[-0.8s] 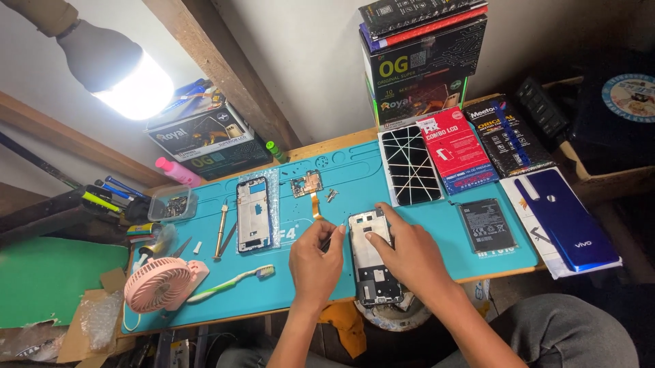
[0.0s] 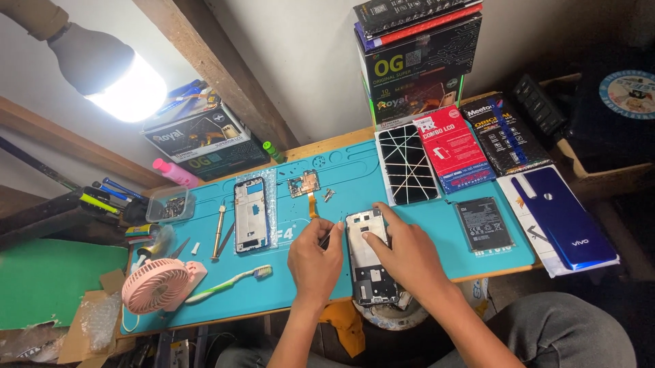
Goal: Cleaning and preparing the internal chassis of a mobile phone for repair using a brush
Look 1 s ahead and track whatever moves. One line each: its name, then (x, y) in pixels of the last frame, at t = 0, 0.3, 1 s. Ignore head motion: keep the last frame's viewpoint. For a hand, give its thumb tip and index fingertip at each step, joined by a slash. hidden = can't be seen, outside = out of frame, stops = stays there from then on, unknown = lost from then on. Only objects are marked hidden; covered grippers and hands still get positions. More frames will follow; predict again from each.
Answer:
small thin dark cleaning tool: (325, 239) (327, 239) (331, 292)
left hand: (339, 224)/(337, 237) (342, 227)/(340, 241) (346, 280)/(342, 294)

